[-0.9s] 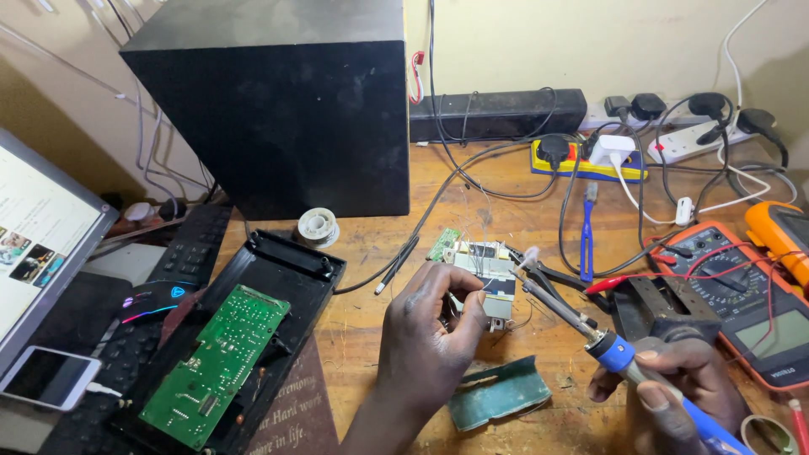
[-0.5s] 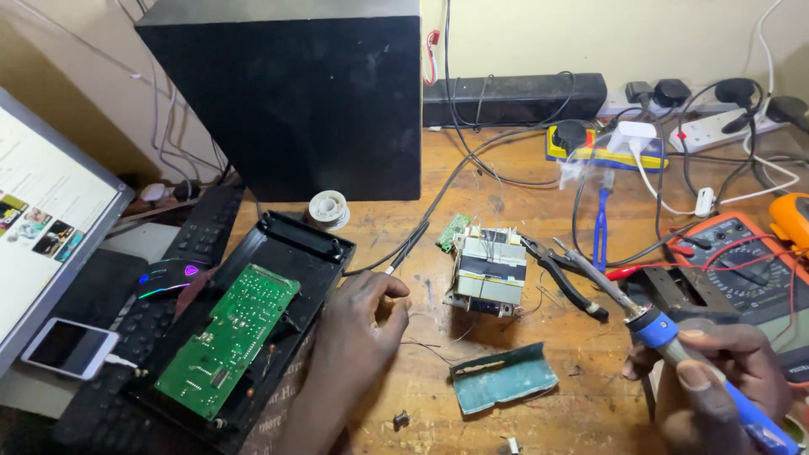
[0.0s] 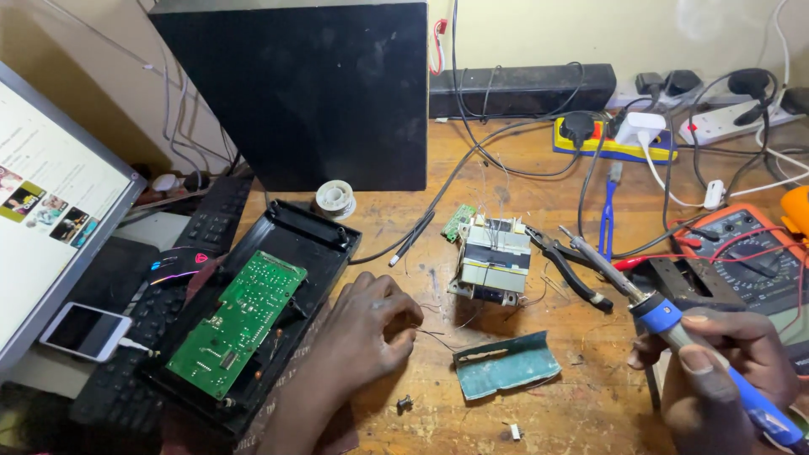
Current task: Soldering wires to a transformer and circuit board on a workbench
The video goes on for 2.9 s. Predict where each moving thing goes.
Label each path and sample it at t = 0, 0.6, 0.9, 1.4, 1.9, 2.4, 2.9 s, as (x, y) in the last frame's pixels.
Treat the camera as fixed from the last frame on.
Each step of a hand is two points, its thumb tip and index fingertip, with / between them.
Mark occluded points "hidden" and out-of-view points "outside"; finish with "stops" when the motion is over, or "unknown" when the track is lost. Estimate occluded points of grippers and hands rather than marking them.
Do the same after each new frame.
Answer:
blue and grey soldering iron: (659, 313) (646, 309) (646, 309) (653, 307) (659, 308) (653, 304) (628, 310)
short thin wire: (429, 307) (431, 308) (431, 308) (444, 304) (442, 304) (450, 301) (441, 301)
left hand: (416, 336)/(417, 324) (409, 335)/(405, 339) (426, 339)/(419, 326) (424, 329)/(423, 333) (429, 314)/(423, 305) (440, 306)/(446, 298) (428, 307)/(430, 308)
right hand: (693, 356)/(698, 327) (678, 346)/(683, 319) (680, 345)/(686, 319) (689, 344)/(691, 319) (694, 341)/(699, 316) (694, 345)/(692, 313) (660, 348)/(659, 319)

